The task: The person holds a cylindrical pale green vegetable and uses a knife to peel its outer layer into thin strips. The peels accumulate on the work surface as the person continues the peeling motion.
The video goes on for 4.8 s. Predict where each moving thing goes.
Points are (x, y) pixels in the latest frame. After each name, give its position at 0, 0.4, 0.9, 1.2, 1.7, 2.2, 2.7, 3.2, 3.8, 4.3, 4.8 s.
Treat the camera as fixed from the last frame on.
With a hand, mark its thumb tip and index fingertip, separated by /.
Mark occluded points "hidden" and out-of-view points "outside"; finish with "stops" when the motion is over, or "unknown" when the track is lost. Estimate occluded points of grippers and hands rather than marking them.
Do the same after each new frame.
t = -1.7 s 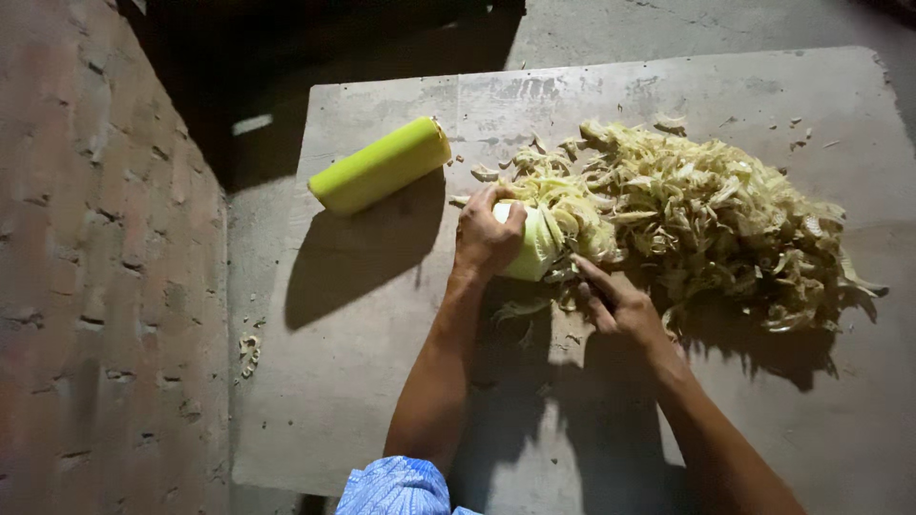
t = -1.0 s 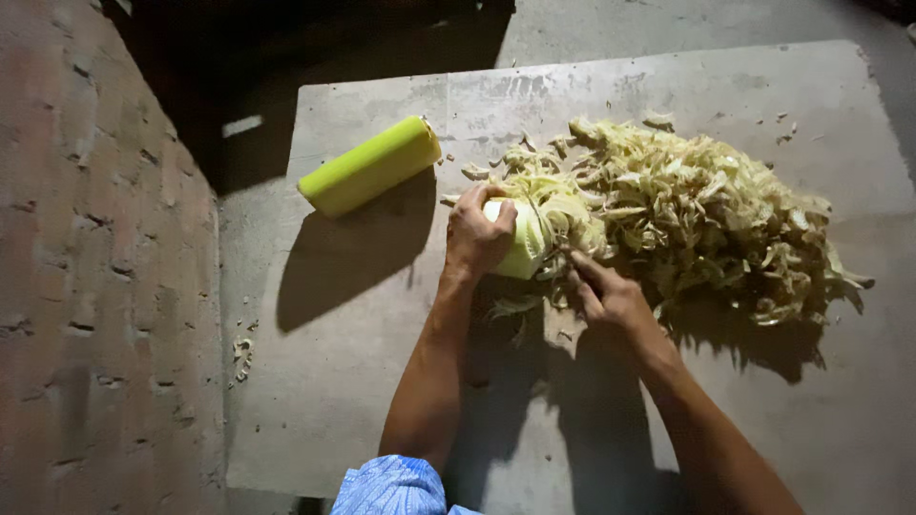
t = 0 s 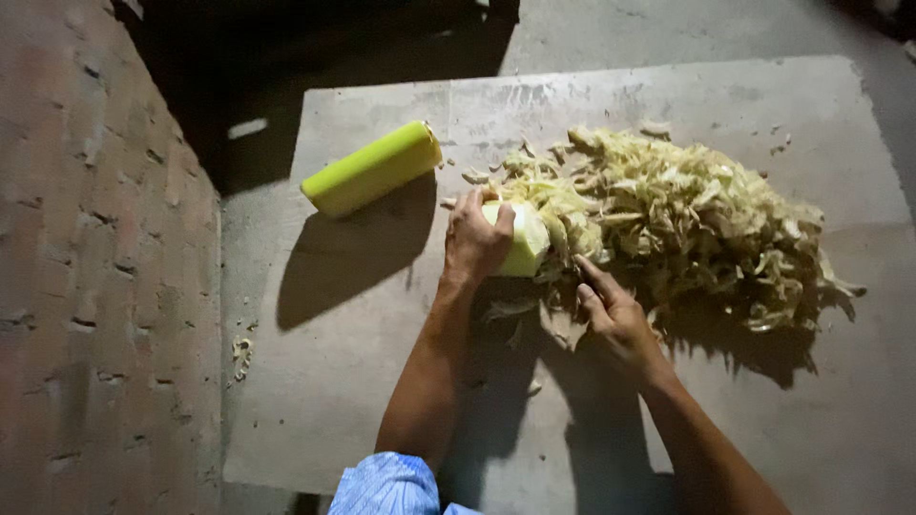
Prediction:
small dark-handled knife: (571, 260) (560, 285) (555, 282) (547, 242) (548, 251) (560, 272) (549, 242) (552, 248) (552, 245) (565, 271) (562, 295)
left hand: (505, 204)/(491, 193) (510, 208)/(486, 202) (511, 272)/(494, 189) (511, 268)/(495, 190) (508, 269)/(496, 193) (517, 275)/(498, 192) (506, 268)/(499, 190) (507, 269)/(497, 191) (512, 276)/(500, 192) stops
right hand: (583, 284)/(577, 249) (575, 325)/(568, 284) (574, 326)/(565, 281) (565, 285)/(554, 242) (568, 283)/(559, 247) (577, 318)/(568, 278) (563, 271)/(557, 232) (564, 277)/(558, 246) (562, 272)/(557, 244) (585, 315)/(575, 276) (582, 342)/(570, 305)

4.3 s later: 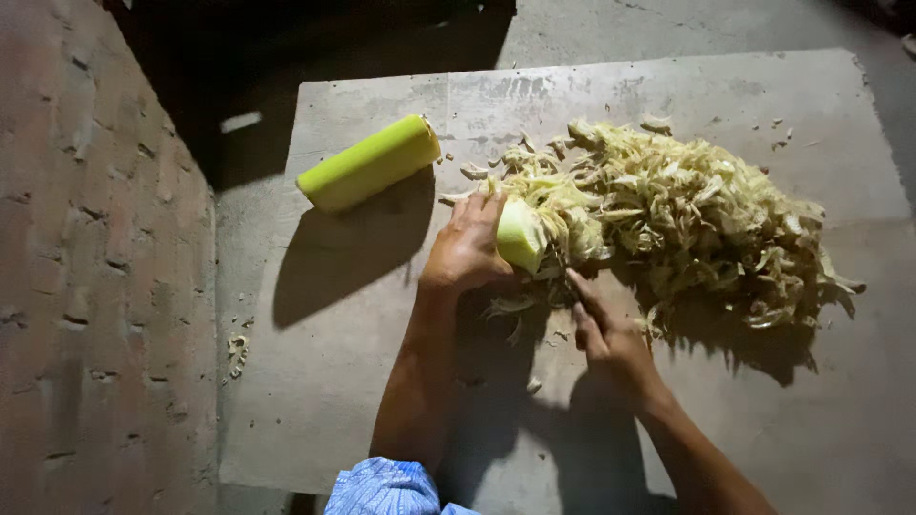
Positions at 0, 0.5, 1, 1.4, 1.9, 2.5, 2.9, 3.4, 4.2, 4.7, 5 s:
small dark-handled knife: (564, 272) (561, 296) (544, 258) (556, 281) (545, 242) (553, 269) (553, 260) (546, 243) (555, 261) (546, 243) (554, 260)
right hand: (584, 317)/(575, 277) (581, 344)/(569, 306) (561, 299)/(553, 261) (573, 325)/(563, 287) (558, 276)/(553, 241) (573, 305)/(563, 269) (572, 305)/(565, 267) (563, 281)/(557, 243) (566, 303)/(562, 266) (557, 280)/(553, 245) (561, 297)/(561, 255)

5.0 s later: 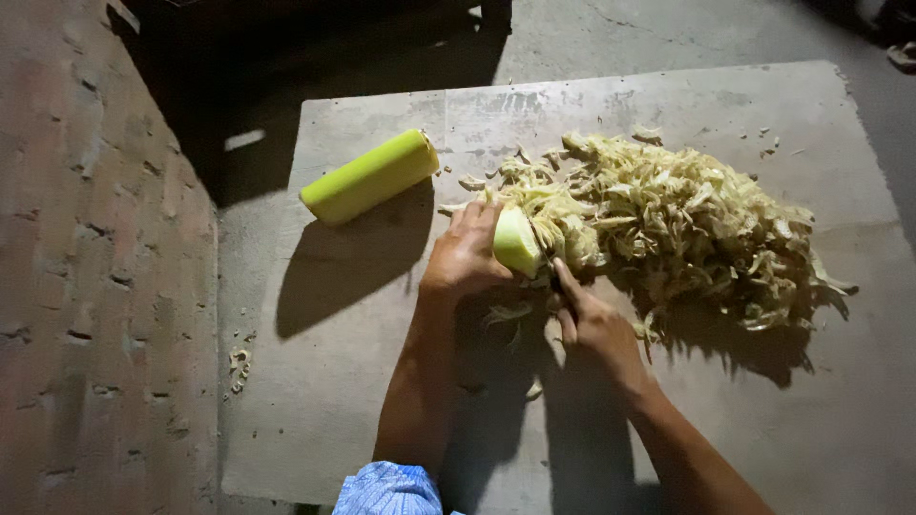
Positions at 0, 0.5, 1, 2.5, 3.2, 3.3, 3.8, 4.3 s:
small dark-handled knife: (552, 266) (547, 258) (552, 259) (565, 286) (545, 250) (545, 251) (562, 296) (549, 268)
right hand: (560, 302)/(559, 261) (560, 290)/(556, 247) (562, 290)/(559, 243) (573, 317)/(574, 276) (560, 298)/(560, 248) (566, 302)/(559, 252) (579, 333)/(577, 295) (565, 300)/(560, 262)

